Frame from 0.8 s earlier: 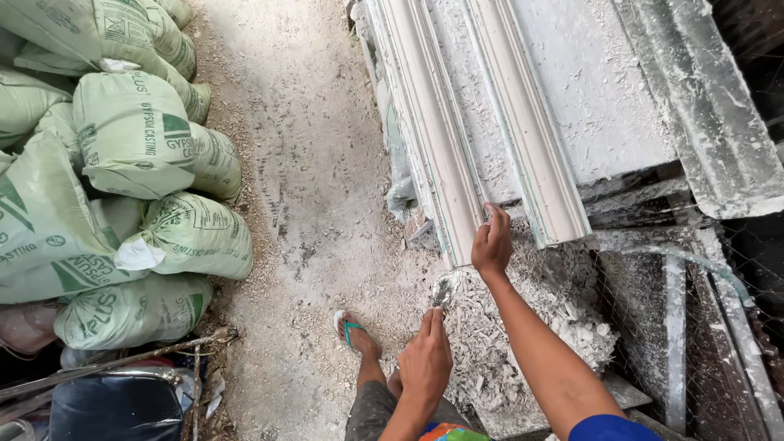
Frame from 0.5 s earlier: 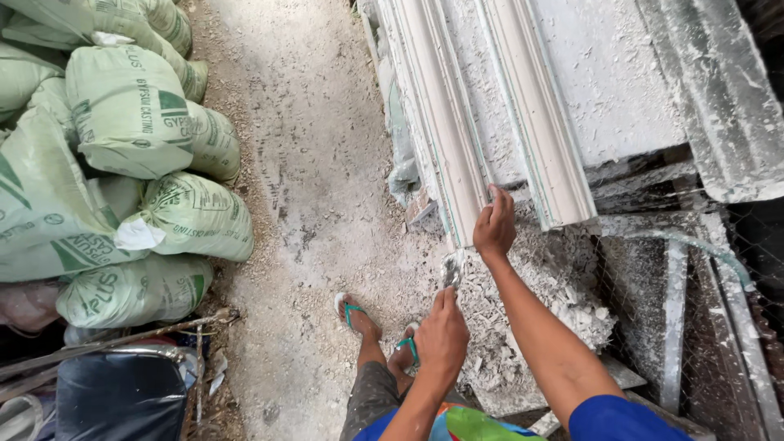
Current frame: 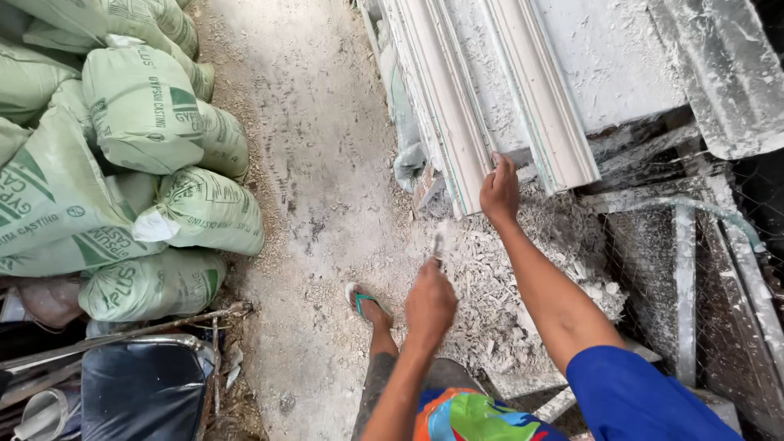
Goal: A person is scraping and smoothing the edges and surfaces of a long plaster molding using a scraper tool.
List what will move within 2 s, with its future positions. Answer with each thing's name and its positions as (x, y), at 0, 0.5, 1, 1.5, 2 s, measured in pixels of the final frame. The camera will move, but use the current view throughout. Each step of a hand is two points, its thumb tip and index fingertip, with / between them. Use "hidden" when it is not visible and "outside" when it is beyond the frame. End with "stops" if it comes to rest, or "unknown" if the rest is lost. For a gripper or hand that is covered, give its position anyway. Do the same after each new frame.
metal scraper tool: (437, 246) (452, 232) (454, 233) (459, 233) (432, 232)
left hand: (444, 281)/(438, 269) (453, 259)/(451, 246) (460, 263)/(458, 249) (468, 267)/(468, 249) (437, 265)/(432, 248)

